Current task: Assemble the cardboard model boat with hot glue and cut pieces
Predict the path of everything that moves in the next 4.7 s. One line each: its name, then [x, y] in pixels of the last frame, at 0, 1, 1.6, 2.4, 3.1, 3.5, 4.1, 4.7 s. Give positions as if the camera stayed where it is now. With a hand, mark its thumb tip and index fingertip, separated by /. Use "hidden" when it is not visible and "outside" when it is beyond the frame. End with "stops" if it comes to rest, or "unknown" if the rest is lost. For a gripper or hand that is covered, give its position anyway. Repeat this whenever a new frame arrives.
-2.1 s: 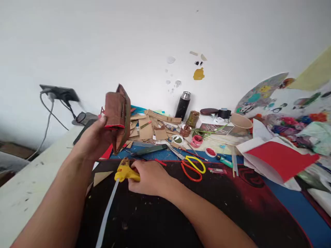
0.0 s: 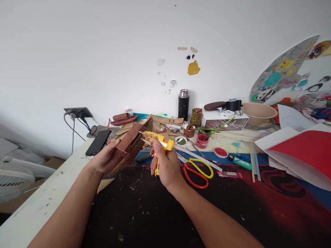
brown cardboard model boat: [131, 143] [125, 126] [129, 127] [128, 132] [133, 139] stops
yellow hot glue gun: [160, 143] [168, 141] [165, 141] [161, 143] [160, 142] stops
left hand: [121, 138]/[136, 138] [129, 140]/[108, 115] [130, 142]/[111, 116] [115, 129]/[130, 127] [123, 134]/[137, 133] stops
right hand: [155, 139]/[151, 156] [162, 137]/[158, 151] [161, 140]/[157, 154] [154, 143]/[151, 156] [152, 142]/[152, 159] [154, 140]/[153, 158] stops

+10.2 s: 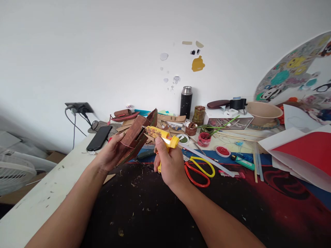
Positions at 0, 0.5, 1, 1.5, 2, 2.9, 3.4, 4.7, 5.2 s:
yellow hot glue gun: [163, 137] [163, 137] [161, 138] [161, 138] [159, 139] [157, 141] [156, 141] [153, 144] [152, 145]
right hand: [156, 136]/[156, 156] [156, 137]/[156, 157] [154, 138]/[155, 157] [153, 139]/[154, 157] [152, 139]/[154, 159] [151, 140]/[153, 165] [150, 142]/[153, 168] [147, 145]/[152, 172] [145, 145]/[149, 171]

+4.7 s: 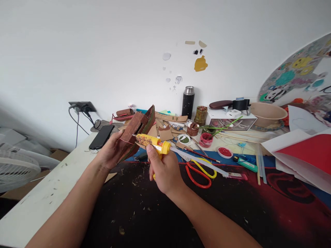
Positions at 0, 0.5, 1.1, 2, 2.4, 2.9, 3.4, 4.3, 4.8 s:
brown cardboard model boat: [134, 131] [134, 131] [134, 131] [135, 133] [135, 133] [136, 134] [118, 124] [105, 116] [118, 120]
yellow hot glue gun: [154, 144] [153, 145] [152, 145] [160, 140] [159, 140] [161, 139] [161, 140] [127, 187] [127, 186]
small red paper strip: hidden hidden hidden hidden hidden hidden [143, 163] [157, 164] [162, 165]
left hand: [124, 129]/[138, 131] [124, 129]/[138, 131] [124, 129]/[138, 130] [123, 130]/[137, 132] [123, 130]/[137, 132] [124, 130]/[137, 132] [106, 122]/[123, 119] [92, 116]/[109, 110] [104, 120]/[119, 114]
right hand: [147, 145]/[152, 172] [146, 145]/[150, 171] [145, 146]/[148, 170] [153, 139]/[152, 155] [152, 139]/[152, 158] [153, 139]/[152, 155] [153, 140]/[150, 155] [133, 186]/[138, 173] [164, 161]/[166, 161]

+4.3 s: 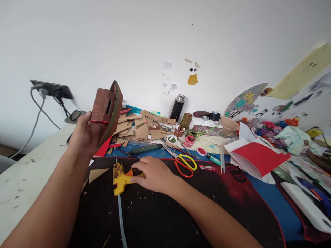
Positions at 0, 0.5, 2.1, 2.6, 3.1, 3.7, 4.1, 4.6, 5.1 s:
brown cardboard model boat: [107, 110] [120, 116] [135, 125] [141, 130] [147, 134] [147, 136] stops
small red paper strip: [153, 159] [156, 160] [149, 156] [153, 134] [163, 135] [161, 136] stops
left hand: [95, 109]/[110, 104] [107, 114]/[121, 110] [128, 124]/[136, 123] unknown
right hand: [130, 179]/[133, 168] [157, 157]/[157, 157] [146, 155]/[150, 157] [151, 131]/[154, 136] [160, 131]/[162, 137] [159, 132]/[161, 137] stops

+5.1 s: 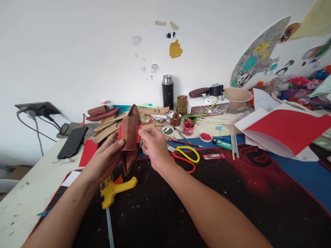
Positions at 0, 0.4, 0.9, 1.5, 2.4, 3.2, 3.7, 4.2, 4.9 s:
brown cardboard model boat: [129, 136] [129, 136] [130, 136] [130, 136] [130, 136] [124, 136] [117, 141] [126, 137] [123, 138]
small red paper strip: [139, 134] [139, 134] [138, 134] [138, 134] [138, 135] [125, 126] [114, 130] [121, 129] [119, 132]
left hand: [127, 138]/[129, 128] [127, 138]/[130, 128] [126, 139]/[130, 131] [127, 138]/[131, 129] [127, 139]/[130, 128] [112, 133]/[127, 131] [102, 134]/[124, 129] [89, 126]/[108, 126] [106, 141]/[100, 139]
right hand: [139, 129]/[144, 135] [138, 129]/[143, 135] [138, 129]/[143, 135] [138, 130]/[143, 135] [137, 130]/[143, 135] [145, 120]/[149, 132] [128, 133]/[126, 139] [125, 140]/[131, 141] [124, 142]/[133, 143]

